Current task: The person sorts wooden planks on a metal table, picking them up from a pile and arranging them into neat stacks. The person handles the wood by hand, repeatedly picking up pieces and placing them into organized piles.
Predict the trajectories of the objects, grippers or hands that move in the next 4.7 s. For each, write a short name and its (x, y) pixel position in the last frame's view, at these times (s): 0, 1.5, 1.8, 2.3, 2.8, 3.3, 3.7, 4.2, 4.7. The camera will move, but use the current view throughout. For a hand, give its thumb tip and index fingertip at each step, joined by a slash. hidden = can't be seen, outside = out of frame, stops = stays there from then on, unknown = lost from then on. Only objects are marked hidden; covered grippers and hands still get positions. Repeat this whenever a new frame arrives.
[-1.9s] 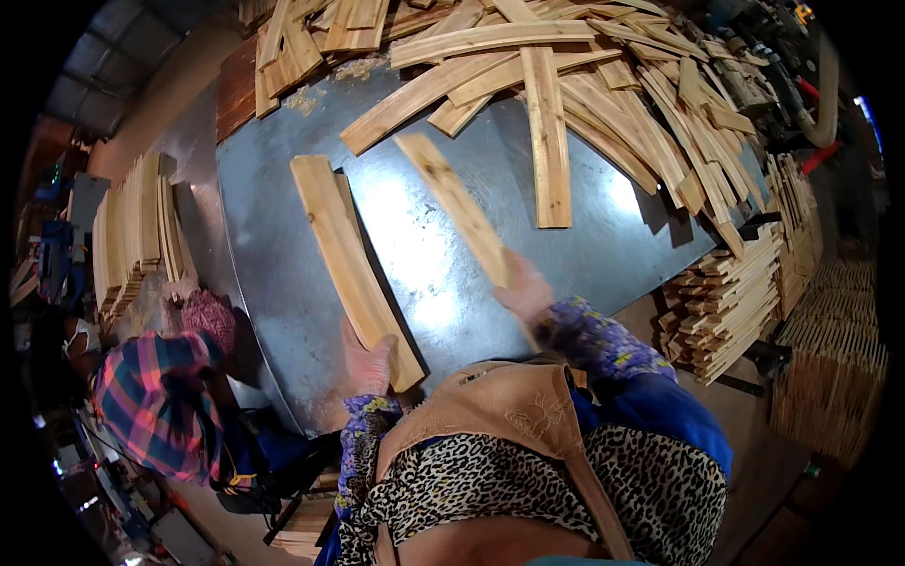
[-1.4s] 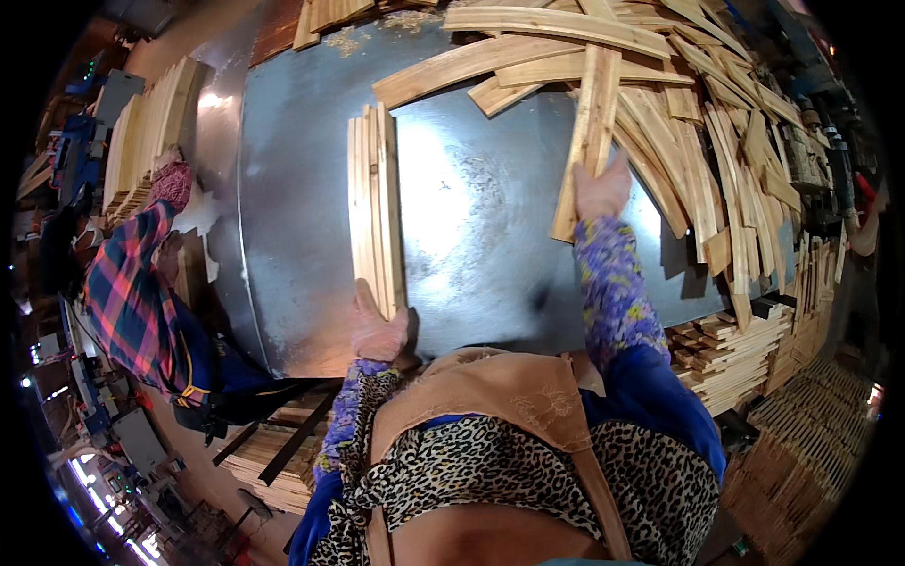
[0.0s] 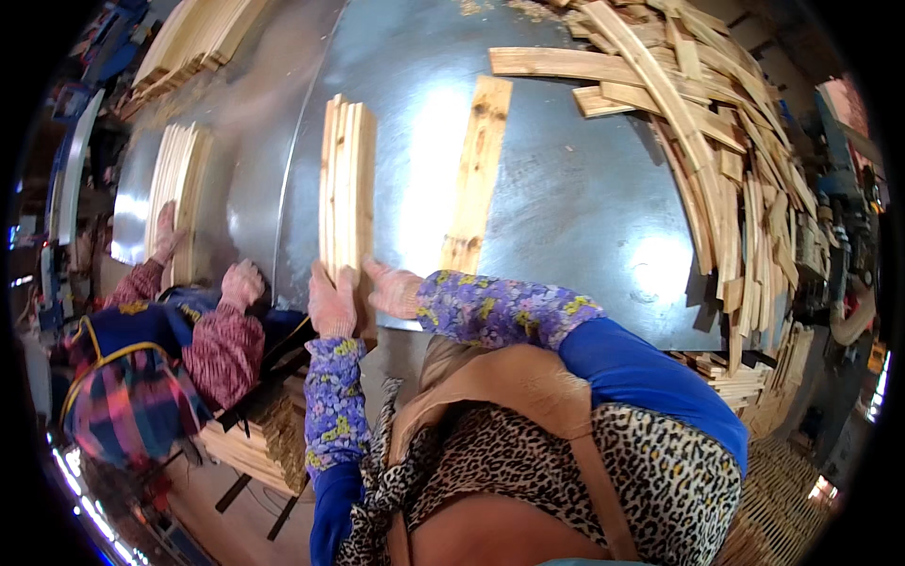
long knotty wooden plank: (477, 173) (467, 154) (464, 152) (428, 191) hidden hidden hidden hidden hidden
pale wooden plank: (653, 78) (637, 85) (610, 96) (478, 171) (578, 142) (757, 396) (726, 383) hidden hidden
left hand: (351, 270)/(323, 262) (467, 252)/(433, 234) (465, 240)/(441, 229) (408, 274)/(449, 253) (558, 238)/(536, 209) (677, 321)/(674, 303) (685, 316)/(681, 301) (700, 309)/(694, 291) (696, 277)/(682, 265)
right hand: (375, 298)/(371, 257) (701, 141)/(695, 97) (661, 161)/(657, 118) (485, 260)/(517, 206) (563, 262)/(557, 235) (729, 393)/(721, 395) (709, 385)/(705, 389) (738, 263)/(756, 250) (742, 272)/(737, 260)

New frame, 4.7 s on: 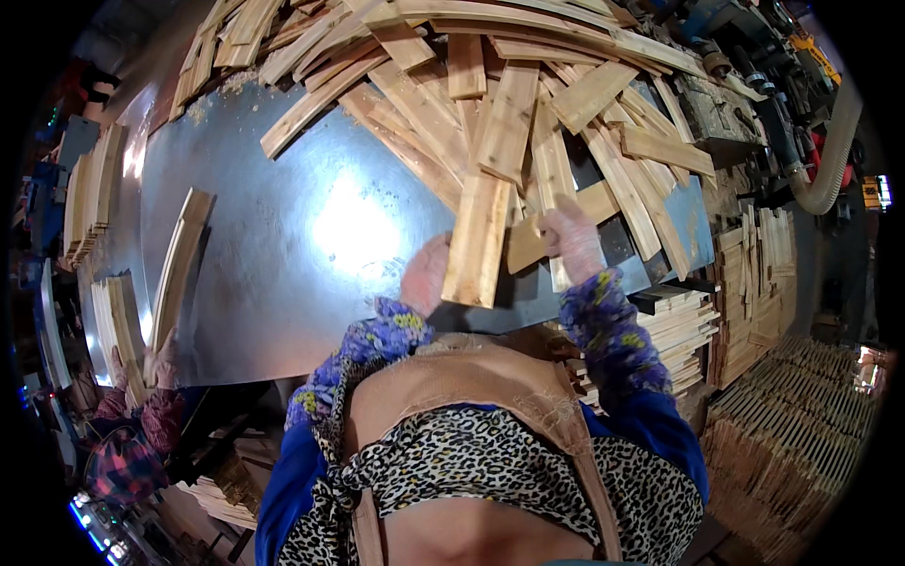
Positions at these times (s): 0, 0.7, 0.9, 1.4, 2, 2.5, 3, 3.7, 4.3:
small stack of wooden planks: (478, 238) (366, 234) (276, 240) (232, 247) (227, 211) (235, 205) (228, 220) (229, 240) (230, 250)
wide wooden plank: hidden (465, 148) (376, 211) hidden hidden hidden hidden hidden hidden
wooden plank: hidden hidden hidden (326, 71) (291, 84) hidden hidden hidden hidden
pale wooden plank: hidden hidden hidden hidden hidden (321, 31) (315, 65) hidden hidden
left hand: (451, 252)/(447, 242) (352, 323)/(350, 314) (294, 328)/(299, 320) (266, 305)/(260, 293) (240, 267)/(271, 258) (257, 267)/(280, 264) (261, 285)/(277, 277) (245, 283)/(268, 281) (255, 292)/(283, 283)
right hand: (543, 210)/(549, 194) (435, 180)/(444, 166) (370, 294)/(366, 279) (276, 269)/(283, 249) (366, 88)/(377, 84) (258, 62)/(275, 44) (287, 95)/(311, 80) (340, 232)/(335, 192) (250, 158)/(280, 131)

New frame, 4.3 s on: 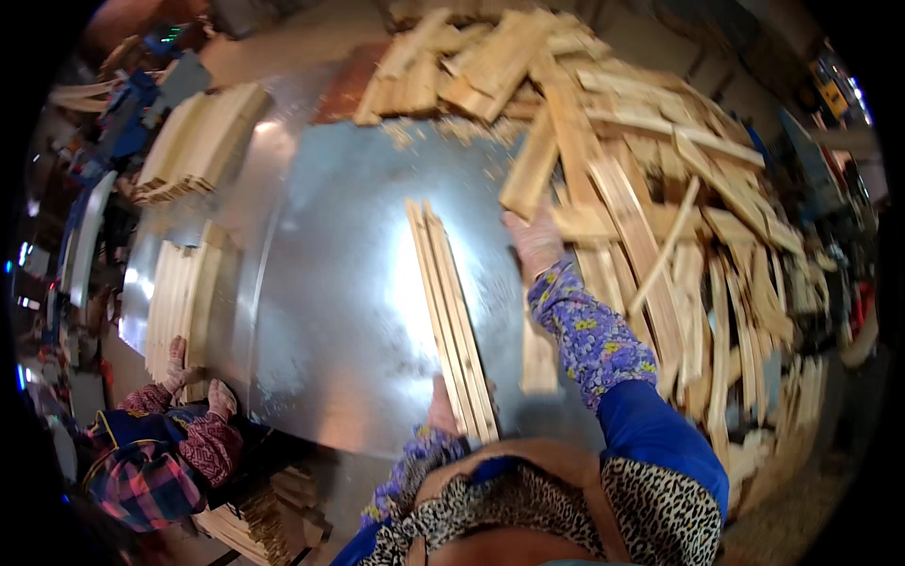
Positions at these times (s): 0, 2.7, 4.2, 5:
small stack of wooden planks: (452, 323) (370, 326) hidden hidden
bunch of wooden planks: hidden (620, 219) (479, 311) (377, 373)
wide reddish wooden plank: hidden hidden (542, 277) (553, 325)
left hand: (440, 368)/(482, 373) (529, 327)/(514, 278) (466, 348)/(461, 343) (368, 389)/(347, 370)
right hand: (498, 232)/(527, 217) (616, 249)/(616, 228) (489, 355)/(492, 344) (582, 376)/(572, 355)

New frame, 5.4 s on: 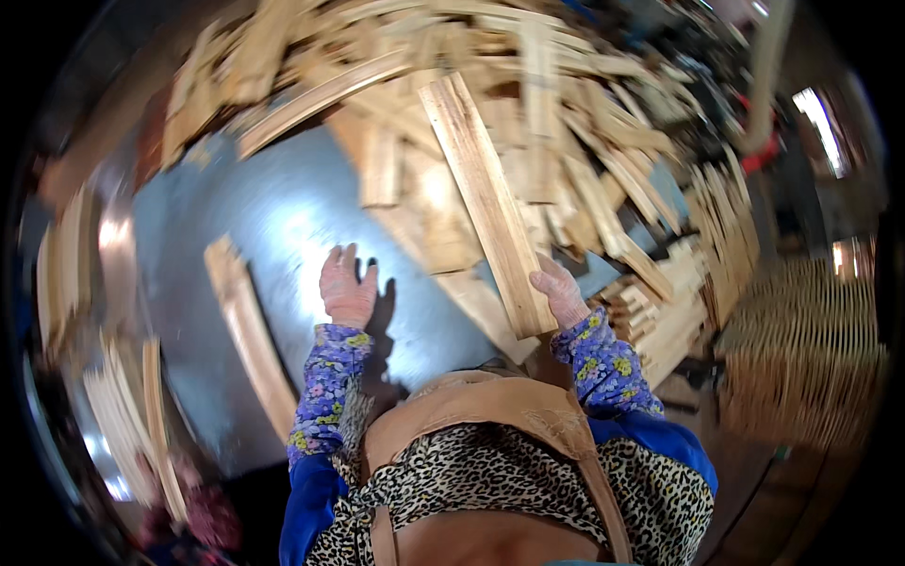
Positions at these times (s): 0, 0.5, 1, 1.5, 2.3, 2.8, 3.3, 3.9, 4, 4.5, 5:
wide reddish wooden plank: (485, 205) (684, 331) hidden hidden hidden hidden hidden hidden hidden hidden hidden
bundle of pale planks: hidden hidden (302, 195) (312, 291) (239, 316) (241, 268) (236, 299) (220, 297) (219, 300) (224, 309) (200, 356)
pair of wooden planks: hidden hidden hidden (386, 103) (251, 197) (284, 254) hidden hidden hidden hidden hidden
brown wooden plank: hidden hidden hidden (261, 135) (261, 135) (261, 135) (261, 135) (248, 114) (235, 119) hidden hidden
left hand: (367, 270)/(346, 247) (319, 182)/(278, 179) (323, 213)/(300, 219) (321, 411)/(330, 390) (276, 411)/(256, 402) (260, 354)/(257, 322) (255, 375)/(257, 364) (262, 355)/(225, 353) (254, 352)/(232, 348) (233, 345)/(239, 336) (208, 390)/(221, 382)
right hand: (533, 275)/(523, 254) (643, 338)/(646, 338) (619, 273)/(641, 258) (425, 177)/(442, 133) (273, 216)/(280, 219) (300, 300)/(305, 300) (248, 345)/(255, 328) (293, 148)/(298, 119) (288, 153)/(292, 132) (240, 359)/(246, 304) (219, 398)/(217, 356)

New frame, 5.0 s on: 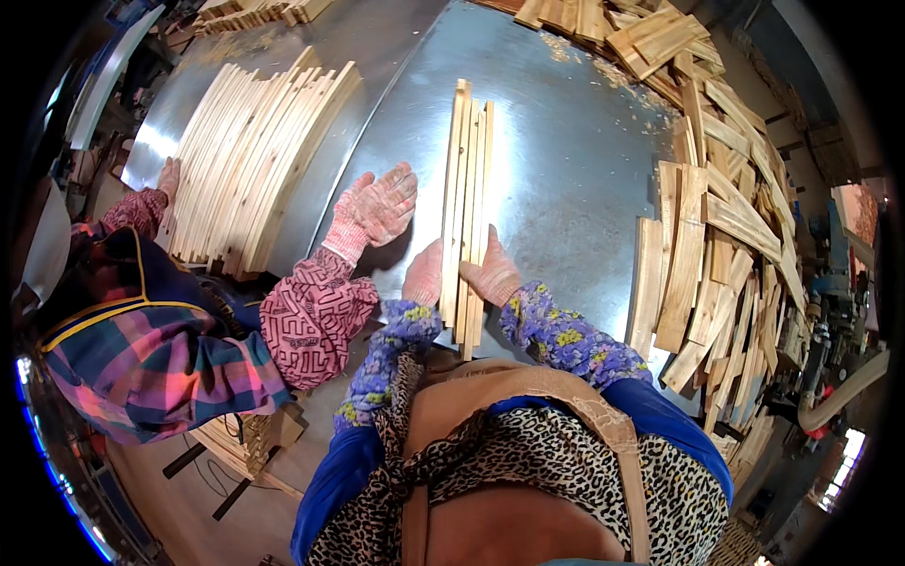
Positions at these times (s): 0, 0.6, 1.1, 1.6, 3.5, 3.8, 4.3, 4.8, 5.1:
bundle of pale planks: (467, 212) (339, 151) hidden hidden hidden hidden hidden hidden hidden
wooden plank with dark knot: hidden (401, 137) (585, 200) (708, 464) hidden hidden hidden hidden hidden
batch of light wooden planks: hidden hidden hidden hidden (619, 341) (609, 385) (567, 337) (581, 268) (596, 261)
knotty orange wooden plank: hidden hidden hidden hidden (774, 344) (692, 248) (500, 272) stops
reddish streaked wooden plank: hidden hidden hidden hidden (654, 284) (654, 284) (647, 251) (634, 247) hidden
left hand: (446, 247)/(453, 249) (374, 236)/(397, 218) (569, 307)/(561, 287) (666, 415)/(664, 403) (559, 380)/(578, 361) (550, 410)/(565, 392) (518, 411)/(514, 388) (560, 297)/(565, 308) (570, 283)/(597, 309)
right hand: (453, 265)/(478, 228) (347, 246)/(341, 231) (589, 270)/(564, 258) (674, 463)/(678, 462) (744, 359)/(753, 343) (672, 317)/(673, 282) (664, 304)/(678, 273) (614, 302)/(634, 283) (645, 270)/(661, 256)

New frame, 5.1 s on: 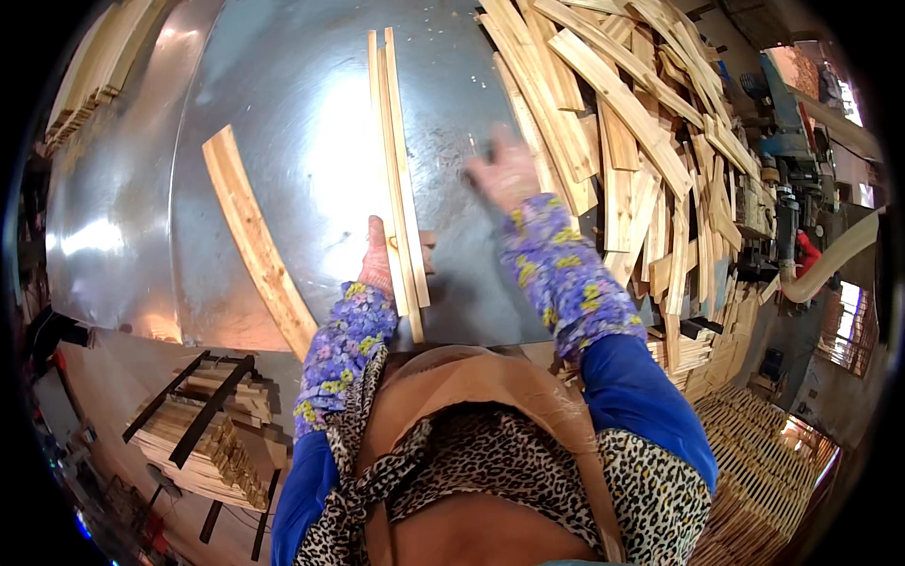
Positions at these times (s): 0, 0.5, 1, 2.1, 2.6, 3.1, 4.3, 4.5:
batch of light wooden planks: (396, 177) (437, 159) (425, 155) (440, 148) (394, 187) (401, 196) (248, 255) (209, 235)
smooth tan wooden plank: (544, 99) (540, 107) (481, 143) hidden hidden hidden hidden hidden
left hand: (366, 216)/(425, 233) (406, 197)/(456, 202) (399, 195)/(455, 191) (429, 192)/(434, 180) (398, 272)/(346, 241) (377, 266)/(346, 238) (316, 296)/(262, 288) (281, 304)/(244, 290)
right hand: (474, 163)/(502, 139) (551, 167)/(544, 152) (506, 231)/(486, 251) (535, 207)/(564, 170) (400, 247)/(417, 214) (419, 230)/(427, 205) (314, 289)/(301, 269) (305, 255)/(301, 241)

